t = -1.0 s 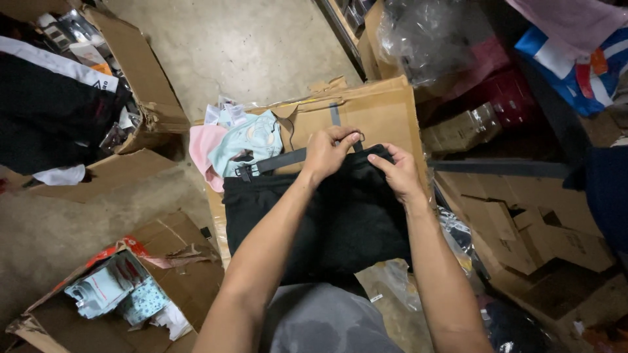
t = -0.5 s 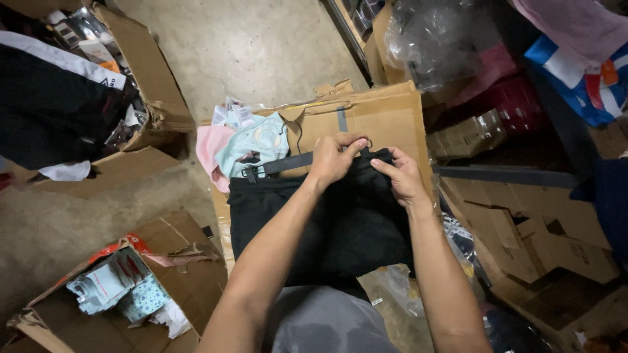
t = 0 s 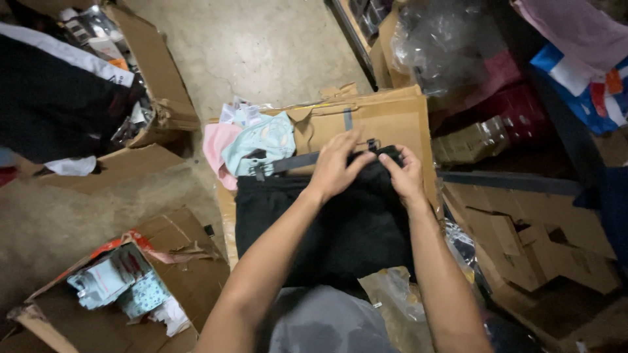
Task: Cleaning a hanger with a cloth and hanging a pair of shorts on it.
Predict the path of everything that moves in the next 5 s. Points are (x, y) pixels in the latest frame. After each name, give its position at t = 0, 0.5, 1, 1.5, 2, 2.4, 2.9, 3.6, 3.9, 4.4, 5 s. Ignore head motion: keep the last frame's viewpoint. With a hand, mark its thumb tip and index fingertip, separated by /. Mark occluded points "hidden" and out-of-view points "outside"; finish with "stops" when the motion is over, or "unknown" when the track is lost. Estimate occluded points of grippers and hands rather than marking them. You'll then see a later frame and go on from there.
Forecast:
black shorts: (339, 227) (321, 223) (325, 227) (329, 227) (325, 228) (333, 225) (345, 254) (254, 325) outside outside outside
black clip hanger: (313, 159) (307, 155) (309, 158) (313, 159) (303, 157) (316, 161) (362, 242) outside hidden outside outside
left hand: (364, 154)/(357, 134) (245, 186)/(234, 177) (250, 197)/(243, 190) (255, 192)/(252, 188) (251, 180)/(238, 176) (269, 176)/(244, 175) (237, 264)/(210, 260) outside unknown
right hand: (382, 156)/(385, 146) (338, 148)/(343, 135) (257, 178)/(263, 176) (259, 175)/(258, 170) (313, 152)/(324, 134) (363, 150)/(377, 144) (482, 207)/(522, 183) unknown

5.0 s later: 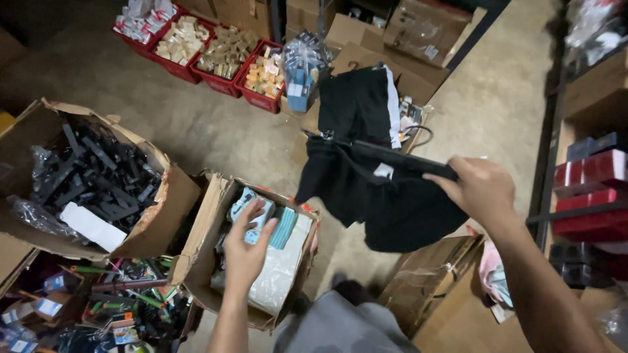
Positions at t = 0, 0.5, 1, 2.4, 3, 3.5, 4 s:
black shorts: (378, 198) (371, 155) (354, 110) (356, 124) stops
black clip hanger: (397, 159) (386, 103) (364, 57) hidden hidden hidden hidden
left hand: (273, 220)/(255, 194) (339, 136)/(323, 115) (345, 130)/(329, 119) (388, 241)/(380, 189) outside outside outside
right hand: (429, 177)/(450, 171) (407, 107)/(420, 104) (386, 63)/(395, 57) (378, 237)/(406, 206) outside outside outside

